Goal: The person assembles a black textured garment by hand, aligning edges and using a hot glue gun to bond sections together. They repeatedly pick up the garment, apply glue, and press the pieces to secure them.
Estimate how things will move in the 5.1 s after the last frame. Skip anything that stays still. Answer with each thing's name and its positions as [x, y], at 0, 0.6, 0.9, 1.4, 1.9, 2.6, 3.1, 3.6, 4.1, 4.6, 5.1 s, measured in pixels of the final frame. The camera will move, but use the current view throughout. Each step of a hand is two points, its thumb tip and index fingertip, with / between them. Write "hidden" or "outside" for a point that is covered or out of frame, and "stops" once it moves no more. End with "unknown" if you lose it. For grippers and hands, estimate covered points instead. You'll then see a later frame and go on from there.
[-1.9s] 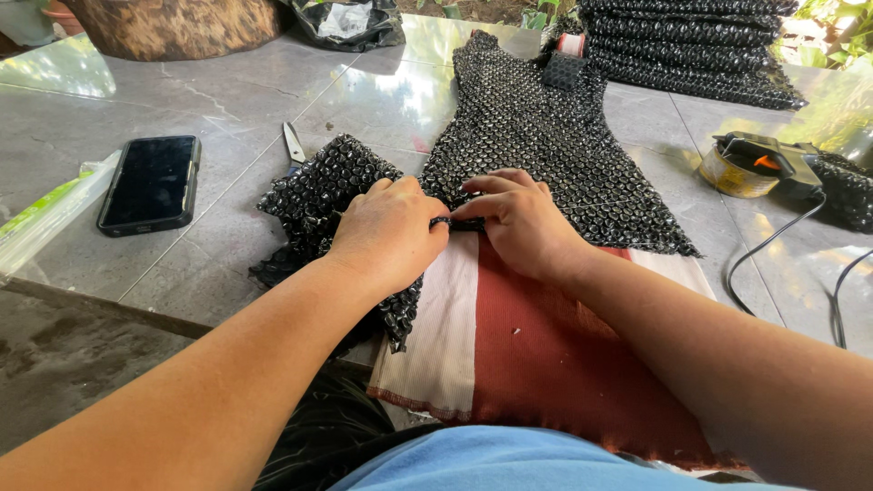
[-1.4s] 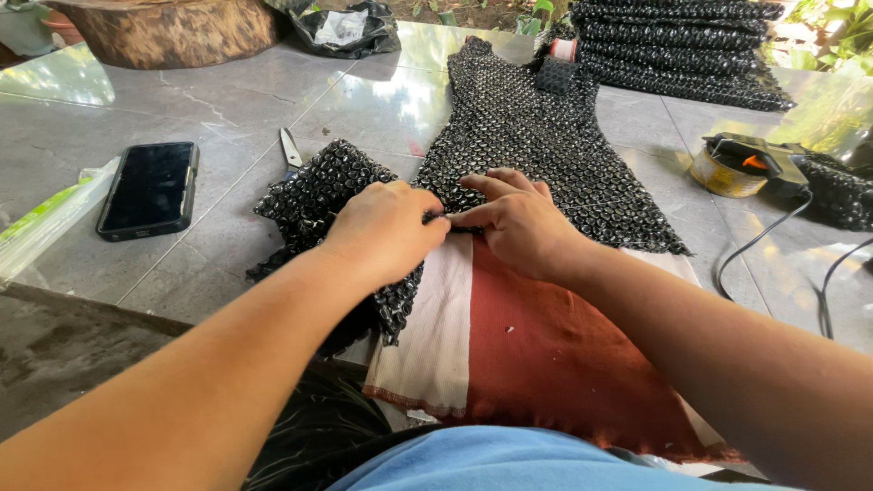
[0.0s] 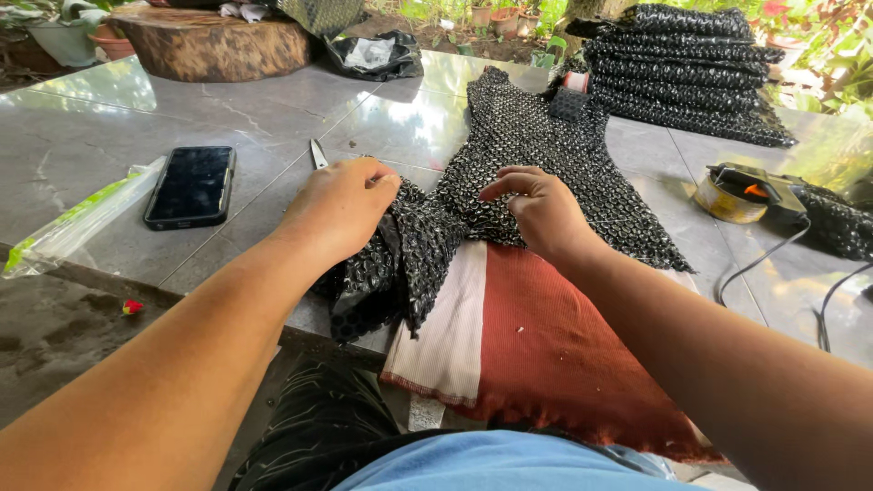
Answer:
ruffled black bubble wrap bundle: [389, 252] [390, 262] [361, 256] [361, 256] [361, 256] [361, 256] [367, 254] [417, 158] [363, 243] stops
left hand: [395, 178]/[386, 179] [427, 183]/[418, 157] [410, 166]/[410, 146] [518, 255]/[532, 234] [533, 324]/[529, 286] [331, 217]/[326, 200] [327, 212]/[313, 186] [290, 130]/[308, 132] [275, 126]/[271, 132] [543, 241]/[529, 268] [615, 295]/[581, 284]
right hand: [516, 203]/[482, 200] [506, 218]/[506, 217] [504, 224]/[502, 213] [511, 230]/[514, 209] [520, 252]/[518, 248] [532, 255]/[554, 271] [454, 294]/[457, 196] [492, 196]/[489, 188] [486, 215]/[501, 218] [510, 244]/[515, 229] [603, 194]/[619, 247]

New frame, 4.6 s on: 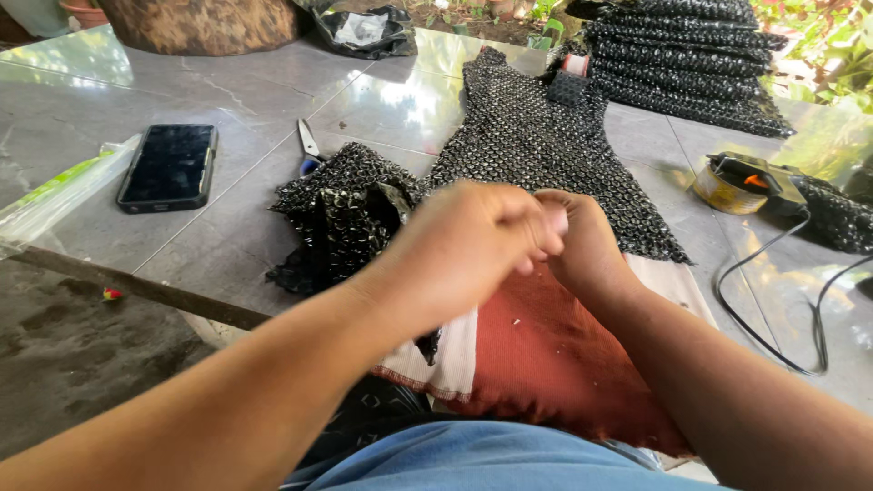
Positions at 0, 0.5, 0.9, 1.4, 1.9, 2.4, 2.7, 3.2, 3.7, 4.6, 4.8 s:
black bubble wrap sheet: [835, 214] [835, 214] [835, 214] outside [662, 181] [572, 266] [585, 263] [625, 241] [623, 283] [661, 252] [628, 268]
left hand: [551, 225]/[535, 253] [620, 282]/[585, 271] [667, 252]/[625, 291] [648, 246]/[616, 282] [558, 131]/[554, 162] [538, 206]/[538, 222] [539, 208]/[544, 222] [587, 237]/[546, 239] [576, 259]/[533, 229] [584, 247]/[547, 193] [548, 234]/[526, 187]
right hand: [514, 230]/[520, 215] [610, 182]/[623, 236] [853, 206]/[863, 180] outside [732, 132]/[725, 151] [648, 242]/[624, 205] [631, 254]/[618, 216] [680, 207]/[660, 228] [676, 218]/[699, 188] [735, 185]/[745, 198] [700, 195]/[685, 198]

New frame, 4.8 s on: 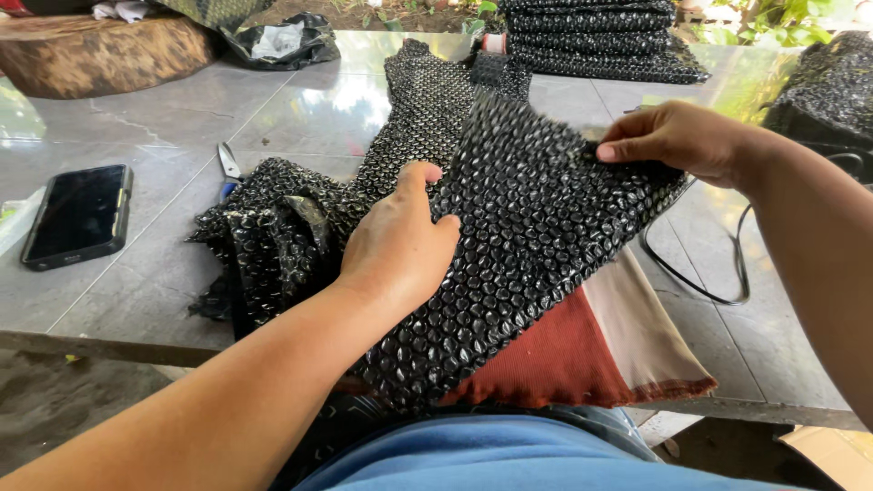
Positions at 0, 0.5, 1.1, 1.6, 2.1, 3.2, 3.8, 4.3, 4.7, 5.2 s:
black bubble wrap sheet: [511, 245] [495, 280] [482, 288] [513, 200] [540, 216] [538, 220] [550, 220] [544, 208] [546, 205] [496, 223]
left hand: [451, 222]/[425, 178] [426, 273]/[430, 241] [446, 285]/[429, 275] [478, 164]/[464, 189] [487, 214]/[476, 191] [587, 337]/[582, 265] [569, 315]/[571, 258] [569, 277]/[561, 252] [573, 266]/[570, 236] [561, 318]/[569, 265]
right hand: [599, 156]/[592, 160] [618, 191]/[608, 191] [538, 355]/[500, 293] [559, 247]/[547, 255] [588, 238]/[595, 228] [607, 233]/[597, 212] [649, 208]/[655, 204] [597, 232]/[615, 261] [600, 215]/[607, 199] [565, 232]/[563, 199]

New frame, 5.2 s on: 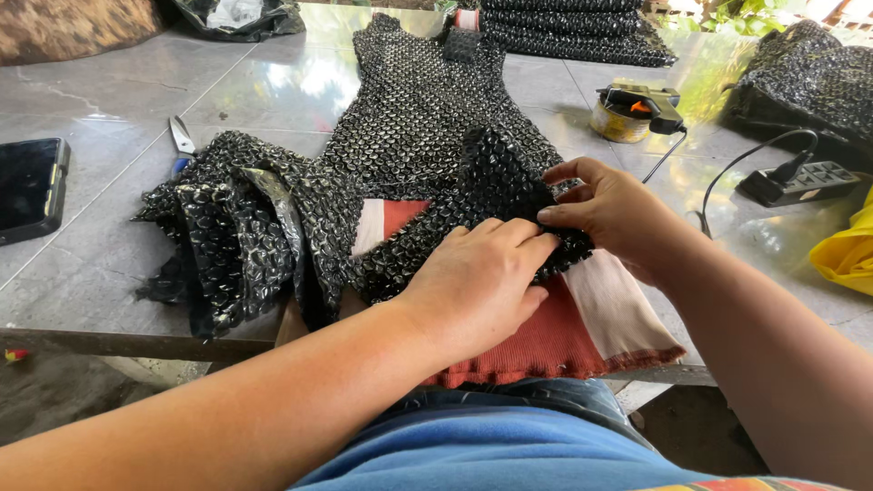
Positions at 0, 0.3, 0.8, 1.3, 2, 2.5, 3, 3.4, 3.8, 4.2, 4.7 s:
black bubble wrap sheet: [477, 205] [480, 198] [481, 197] [467, 202] [421, 229] [455, 211] [465, 206] [459, 200] [550, 165] [517, 176] [535, 177]
left hand: [542, 298]/[550, 245] [537, 292]/[536, 250] [535, 298]/[530, 273] [520, 293]/[522, 270] [588, 257]/[604, 235] [560, 263]/[579, 229] [538, 272]/[547, 257] [548, 288]/[546, 251] [560, 184]/[539, 165] [532, 51]/[495, 29] [519, 55]/[498, 32]
right hand: [545, 214]/[543, 181] [572, 226]/[572, 218] [552, 232]/[556, 232] [552, 256]/[551, 230] [560, 271]/[553, 240] [566, 264]/[556, 236] [589, 232]/[578, 236] [591, 254]/[557, 229] [590, 182]/[577, 157] [579, 67]/[598, 48] [542, 85]/[541, 55]

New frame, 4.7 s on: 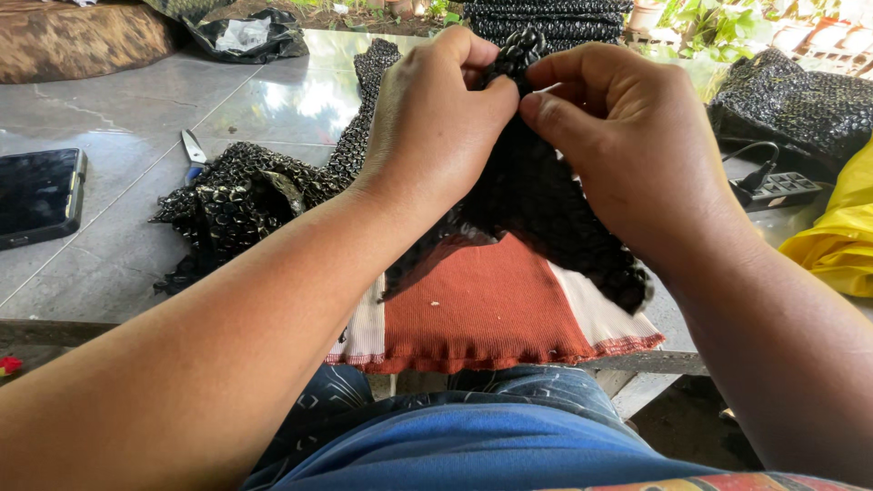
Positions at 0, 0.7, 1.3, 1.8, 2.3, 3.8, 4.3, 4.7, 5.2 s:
black bubble wrap sheet: [525, 184] [500, 189] [490, 169] [500, 197] [473, 229] [467, 271] [458, 258] [461, 261] [456, 269]
left hand: [509, 78]/[491, 58] [501, 77]/[510, 87] [433, 102]/[454, 107] [433, 114]/[437, 123] [463, 128]/[433, 113] [318, 94]/[317, 94] [218, 133]/[222, 141] [196, 173]/[203, 172] [332, 122]/[335, 123]
right hand: [530, 102]/[529, 78] [552, 125]/[529, 107] [569, 164]/[582, 152] [562, 174]/[569, 163] [535, 156]/[517, 153] [435, 164]/[433, 185] [411, 199]/[402, 197] [382, 197]/[403, 205] [377, 208]/[404, 214]

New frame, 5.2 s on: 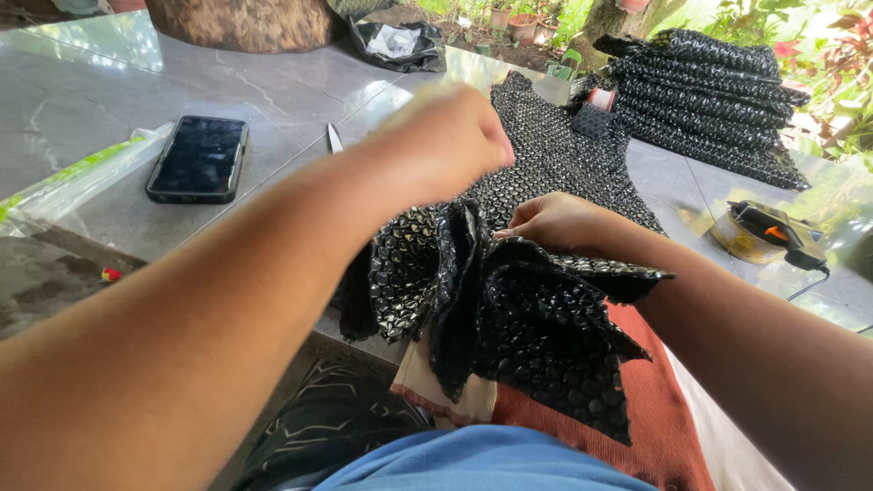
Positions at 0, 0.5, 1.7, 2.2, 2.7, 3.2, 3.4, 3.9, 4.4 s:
black bubble wrap sheet: [559, 321] [545, 327] [584, 353] [580, 353] [575, 340] [575, 337] [569, 338] [591, 250] [619, 244]
left hand: [504, 156]/[501, 155] [492, 207]/[490, 205] [598, 206]/[592, 220] [626, 211]/[614, 230] [614, 219]/[615, 234] [631, 228]/[617, 240] [628, 220]/[621, 245] [592, 205]/[591, 217] [569, 174]/[569, 183]
right hand: [497, 238]/[517, 249] [506, 228]/[521, 236] [594, 228]/[591, 229] [620, 218]/[613, 225] [650, 203]/[624, 196] [627, 225]/[618, 224] [623, 228]/[616, 233] [621, 217]/[604, 223] [634, 199]/[622, 210]

